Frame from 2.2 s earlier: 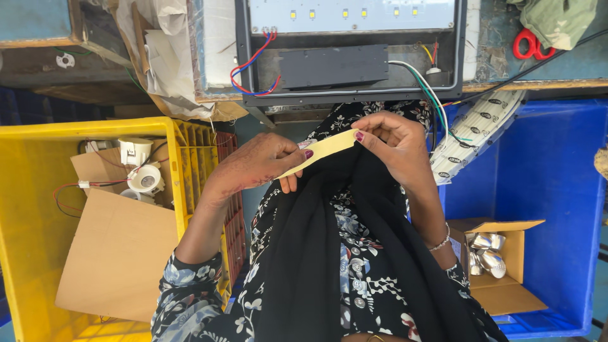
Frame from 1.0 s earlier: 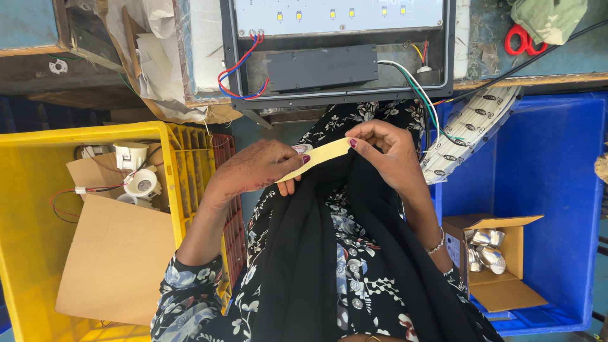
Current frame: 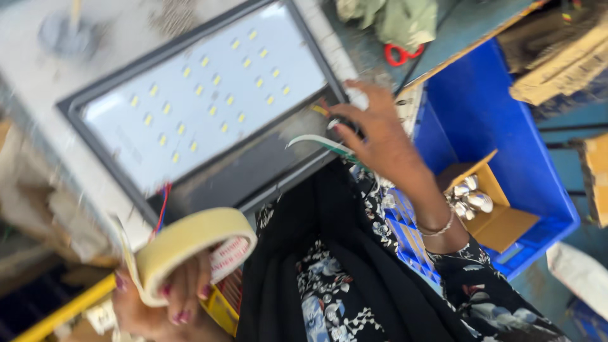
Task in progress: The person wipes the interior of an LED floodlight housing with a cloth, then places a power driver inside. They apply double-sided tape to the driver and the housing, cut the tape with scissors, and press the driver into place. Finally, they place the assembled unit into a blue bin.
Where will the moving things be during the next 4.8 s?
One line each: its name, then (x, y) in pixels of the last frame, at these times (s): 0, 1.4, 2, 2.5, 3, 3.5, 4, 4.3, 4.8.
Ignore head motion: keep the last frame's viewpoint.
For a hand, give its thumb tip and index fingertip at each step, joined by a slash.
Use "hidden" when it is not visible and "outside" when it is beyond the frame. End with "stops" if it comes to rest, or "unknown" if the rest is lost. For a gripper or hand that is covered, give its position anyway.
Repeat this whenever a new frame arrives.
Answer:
yellow double-sided tape roll: (195, 253) (248, 174) (252, 167) (250, 170) (252, 173) (251, 176) (253, 178) (250, 185) (250, 189)
left hand: (121, 279)/(168, 286) (196, 186)/(230, 200) (199, 182)/(233, 199) (198, 183)/(231, 200) (198, 185)/(233, 199) (198, 192)/(232, 210) stops
right hand: (338, 128)/(334, 111) (314, 132)/(318, 114) (326, 125)/(330, 120) (325, 127)/(333, 124) (332, 130)/(335, 124) (328, 128)/(332, 125) (329, 129)/(333, 125) (328, 133)/(330, 126) (329, 134)/(332, 127)

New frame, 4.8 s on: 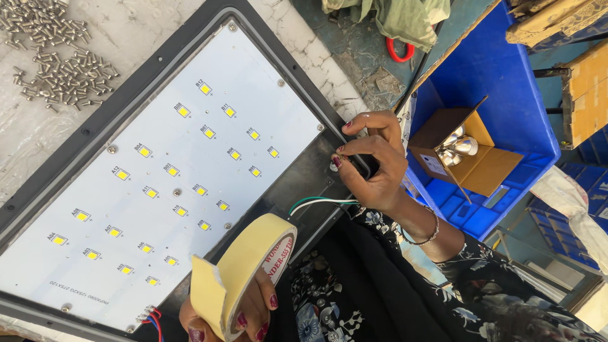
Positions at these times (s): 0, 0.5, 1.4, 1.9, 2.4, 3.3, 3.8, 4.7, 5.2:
yellow double-sided tape roll: (254, 270) (262, 263) (256, 249) (247, 263) (229, 288) (188, 283) (210, 288) outside outside
left hand: (189, 308)/(237, 303) (196, 324)/(243, 319) (197, 283)/(237, 283) (189, 288)/(231, 268) (155, 330)/(212, 294) outside/(168, 300) (128, 336)/(193, 294) outside outside
right hand: (338, 157)/(342, 151) (340, 151)/(345, 146) (338, 153)/(336, 147) (350, 159)/(341, 156) (339, 170)/(336, 158) (321, 202)/(293, 197) (328, 185)/(307, 181) (283, 307)/(266, 297) (306, 276)/(308, 268)

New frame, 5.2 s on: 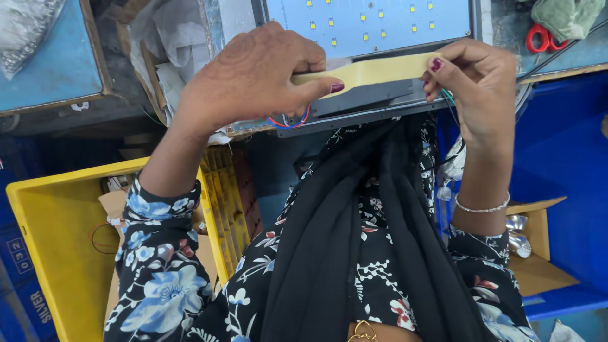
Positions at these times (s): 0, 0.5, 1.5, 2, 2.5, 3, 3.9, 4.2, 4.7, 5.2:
yellow double-sided tape roll: (318, 81) (294, 88) (270, 148) (296, 172) (298, 168) (289, 174) (296, 173) (295, 175) (297, 174) (302, 169)
left hand: (334, 82)/(307, 85) (313, 89)/(282, 107) (277, 142)/(272, 156) (297, 188)/(294, 199) (302, 177)/(293, 193) (297, 181)/(297, 189) (294, 181)/(297, 193) (290, 188)/(298, 196) (294, 187)/(294, 197) (296, 188)/(294, 198)
right hand: (433, 60)/(430, 68) (437, 63)/(433, 70) (417, 113)/(413, 111) (404, 123)/(401, 120) (409, 129)/(405, 125) (400, 133)/(398, 129) (393, 134)/(390, 131) (391, 136)/(389, 133) (381, 138)/(380, 135) (378, 135)/(378, 132)

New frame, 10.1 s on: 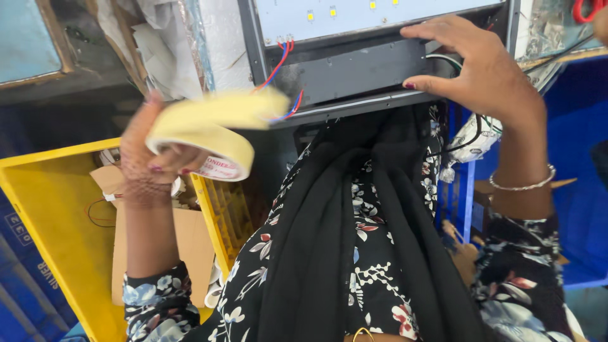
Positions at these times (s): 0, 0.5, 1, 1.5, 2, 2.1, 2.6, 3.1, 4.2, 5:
yellow double-sided tape roll: (201, 143) (197, 143) (199, 135) (200, 134) (201, 136) (202, 136) (200, 138) (270, 124) hidden hidden
dark grey power driver: (361, 71) (362, 56) (349, 57) (346, 60) (345, 62) (345, 63) (368, 52) (343, 79) (353, 72) (353, 73)
left hand: (152, 95)/(179, 137) (157, 84)/(222, 61) (167, 91)/(215, 60) (163, 90)/(209, 62) (162, 94)/(205, 68) (163, 94)/(205, 69) (160, 91)/(175, 115) (271, 109)/(279, 71) (263, 90)/(275, 72) (272, 80)/(274, 68)
right hand: (408, 85)/(410, 33) (408, 67)/(413, 24) (347, 73)/(338, 51) (332, 71)/(309, 52) (406, 69)/(401, 53) (389, 71)/(383, 53) (186, 96)/(170, 81) (383, 73)/(375, 71) (401, 70)/(399, 52) (395, 48)/(389, 39)

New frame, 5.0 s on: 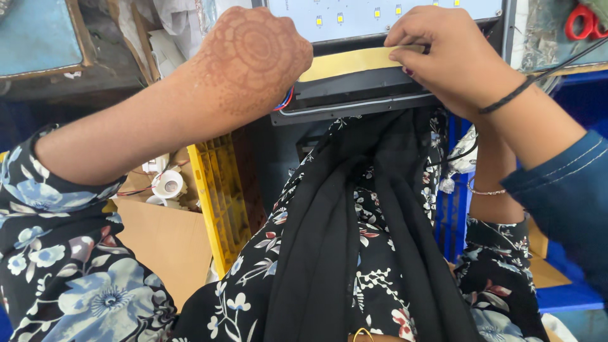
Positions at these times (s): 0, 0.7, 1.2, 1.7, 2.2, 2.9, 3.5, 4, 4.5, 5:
dark grey power driver: (357, 76) (358, 78) (368, 83) stops
left hand: (282, 75)/(284, 65) (314, 106)/(308, 92) (316, 96)/(316, 74) (315, 93)/(317, 78) (314, 93)/(314, 78) (308, 97)/(302, 89) (307, 96)/(304, 96) (297, 103)/(291, 112) (296, 108)/(289, 115) (272, 78)/(274, 63)
right hand: (396, 57)/(391, 49) (390, 59)/(387, 53) (392, 66)/(387, 54) (422, 84)/(429, 53) (524, 88)/(531, 68) (400, 74)/(410, 69) (416, 61)/(437, 32) (409, 65)/(424, 52) (410, 66)/(418, 51) (320, 127)/(317, 89)

